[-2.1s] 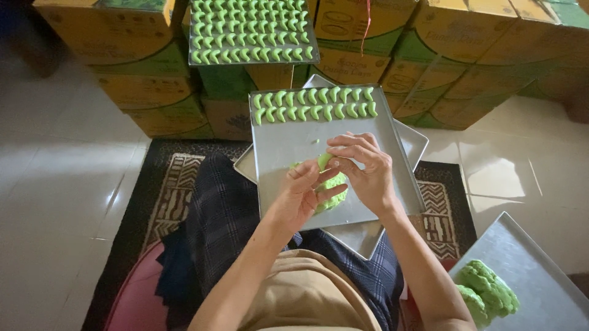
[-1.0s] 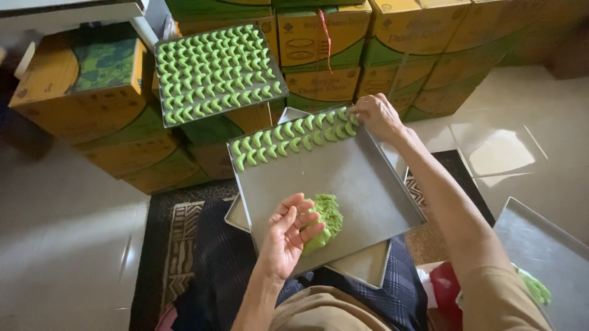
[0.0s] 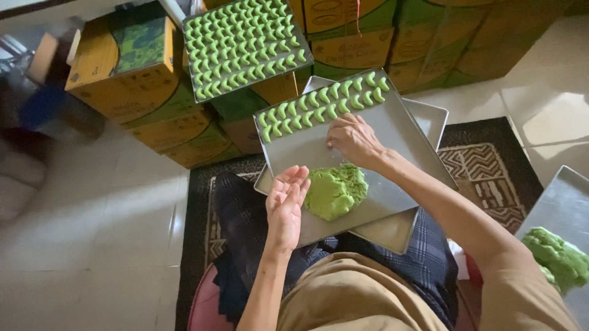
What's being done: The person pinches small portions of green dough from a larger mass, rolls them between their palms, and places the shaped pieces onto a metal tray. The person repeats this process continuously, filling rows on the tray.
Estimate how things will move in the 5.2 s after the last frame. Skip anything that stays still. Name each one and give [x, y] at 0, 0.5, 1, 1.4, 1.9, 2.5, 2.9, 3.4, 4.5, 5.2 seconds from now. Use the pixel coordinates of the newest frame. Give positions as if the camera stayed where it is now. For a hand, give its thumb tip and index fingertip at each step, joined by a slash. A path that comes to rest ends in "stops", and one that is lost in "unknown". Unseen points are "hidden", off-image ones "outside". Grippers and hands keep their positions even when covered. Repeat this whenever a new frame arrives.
small green dough piece: hidden hidden hidden hidden hidden hidden [367, 174] [334, 164] [336, 175] [337, 178]
left hand: [298, 184]/[296, 168] [310, 188]/[311, 173] [321, 191]/[323, 176] [322, 189]/[324, 176] [320, 190]/[323, 177] [322, 187]/[326, 175] [322, 186]/[328, 175] [335, 173]/[334, 154] [328, 169]/[340, 164] [329, 169]/[341, 173]
right hand: [329, 145]/[327, 142] [348, 173]/[348, 169] [349, 173]/[338, 167] [364, 195]/[339, 167] [362, 190]/[344, 169] [362, 191]/[356, 176] [365, 175]/[360, 169] [336, 171]/[331, 161] [335, 175]/[329, 167] [330, 186]/[325, 166]

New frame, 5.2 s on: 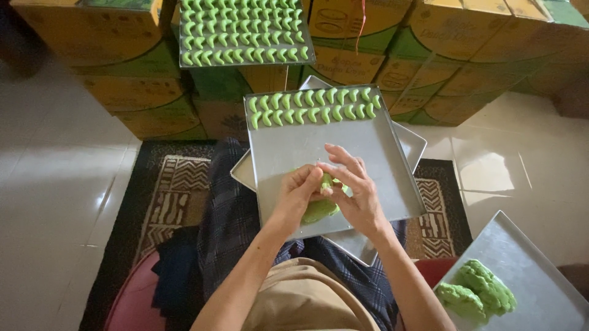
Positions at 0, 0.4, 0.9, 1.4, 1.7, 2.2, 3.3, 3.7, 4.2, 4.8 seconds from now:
small green dough piece: [328, 180] [313, 175] [298, 182] [311, 181] hidden hidden hidden [296, 188] [295, 190] [321, 176]
left hand: [320, 169]/[330, 176] [289, 146]/[327, 139] [271, 135]/[316, 121] [280, 142]/[325, 127] [278, 141]/[320, 123] [271, 142]/[310, 124] [264, 143]/[304, 125] [263, 144]/[303, 128] [265, 143]/[305, 128] [318, 174]/[323, 170]
right hand: [321, 187]/[321, 165] [310, 191]/[306, 166] [310, 231]/[292, 179] [309, 221]/[305, 168] [314, 225]/[301, 176] [315, 238]/[298, 187] [307, 250]/[290, 194] [332, 194]/[329, 169] [320, 194]/[318, 179] [326, 178]/[327, 170]

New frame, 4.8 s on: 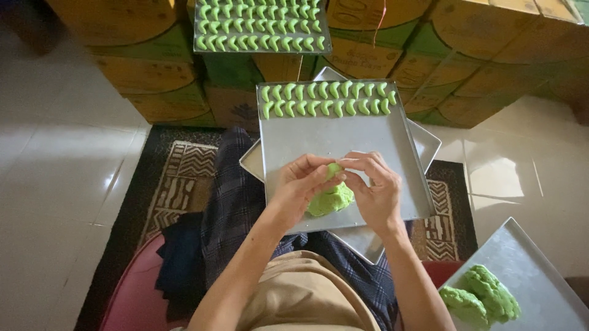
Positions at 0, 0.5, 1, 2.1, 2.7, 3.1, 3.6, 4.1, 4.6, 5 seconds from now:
small green dough piece: [333, 170] [333, 167] [327, 167] [329, 171] [319, 164] [308, 153] [282, 125] [266, 129] stops
left hand: [329, 168]/[334, 164] [333, 169]/[335, 164] [324, 165]/[323, 160] [328, 176]/[324, 147] [314, 167]/[308, 144] [306, 161]/[300, 137] [300, 176]/[300, 158] [297, 178]/[301, 164] [298, 178]/[302, 164] [306, 173]/[310, 158]
right hand: [338, 172]/[340, 164] [337, 170]/[334, 165] [338, 184]/[334, 177] [328, 178]/[326, 163] [322, 169]/[320, 152] [312, 153]/[310, 142] [282, 128]/[275, 114] [268, 127]/[262, 122] [287, 123]/[277, 116] [342, 169]/[334, 166]

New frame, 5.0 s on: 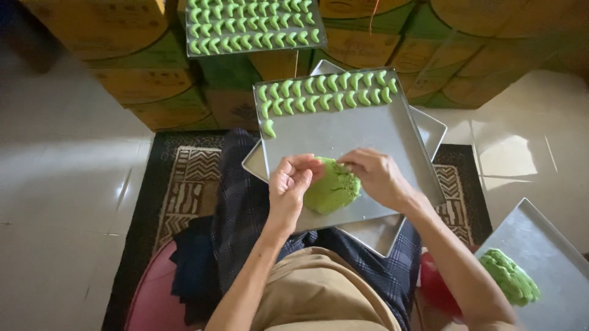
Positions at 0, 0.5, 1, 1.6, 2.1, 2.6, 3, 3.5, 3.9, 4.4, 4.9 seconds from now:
small green dough piece: hidden hidden hidden [349, 169] [355, 161] [338, 167] [339, 169] [337, 166] [326, 166] [330, 168] [336, 166]
left hand: [311, 171]/[314, 156] [322, 174]/[324, 159] [320, 174]/[323, 161] [319, 175]/[324, 161] [324, 173]/[330, 158] [336, 166]/[340, 159] [334, 166]/[342, 160] [338, 168]/[342, 165] [328, 166]/[331, 156] [328, 161]/[336, 165] [334, 163]/[347, 173]
right hand: [347, 164]/[338, 161] [338, 177]/[336, 167] [338, 178]/[336, 170] [351, 167]/[344, 164] [356, 162]/[353, 152] [339, 172]/[341, 146] [337, 174]/[332, 159] [339, 172]/[338, 168] [361, 159]/[348, 158] [347, 171]/[345, 160] [335, 174]/[331, 160]

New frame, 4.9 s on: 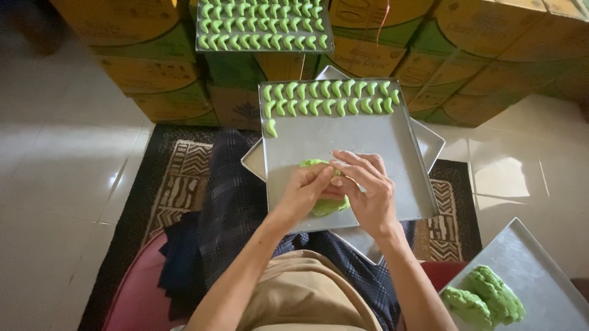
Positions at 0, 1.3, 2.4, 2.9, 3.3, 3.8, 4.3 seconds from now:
small green dough piece: [335, 171] hidden hidden [313, 201] [312, 201] [315, 202] [318, 203]
left hand: [333, 167]/[345, 179] [295, 135]/[334, 123] [302, 143]/[344, 135] [299, 143]/[340, 134] [299, 143]/[339, 136] [311, 150]/[352, 145] [311, 152]/[356, 149]
right hand: [333, 178]/[330, 164] [313, 231]/[305, 178] [324, 238]/[313, 187] [330, 251]/[315, 204] [326, 253]/[314, 205] [330, 250]/[319, 197] [326, 251]/[320, 191]

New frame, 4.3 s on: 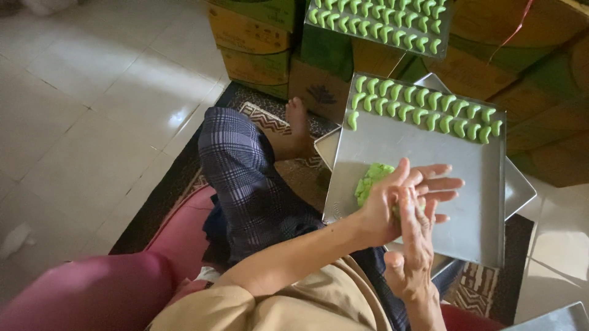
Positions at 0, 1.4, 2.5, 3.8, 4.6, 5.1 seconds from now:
small green dough piece: [397, 211] [419, 177] [367, 119] stops
left hand: [402, 157]/[449, 170] [415, 169]/[411, 179] [390, 176]/[398, 172] [394, 176]/[395, 182] stops
right hand: [392, 260]/[403, 200] [420, 182]/[428, 173] [373, 119]/[370, 112] [400, 179]/[397, 168] [410, 178]/[400, 169] [415, 178]/[404, 168]

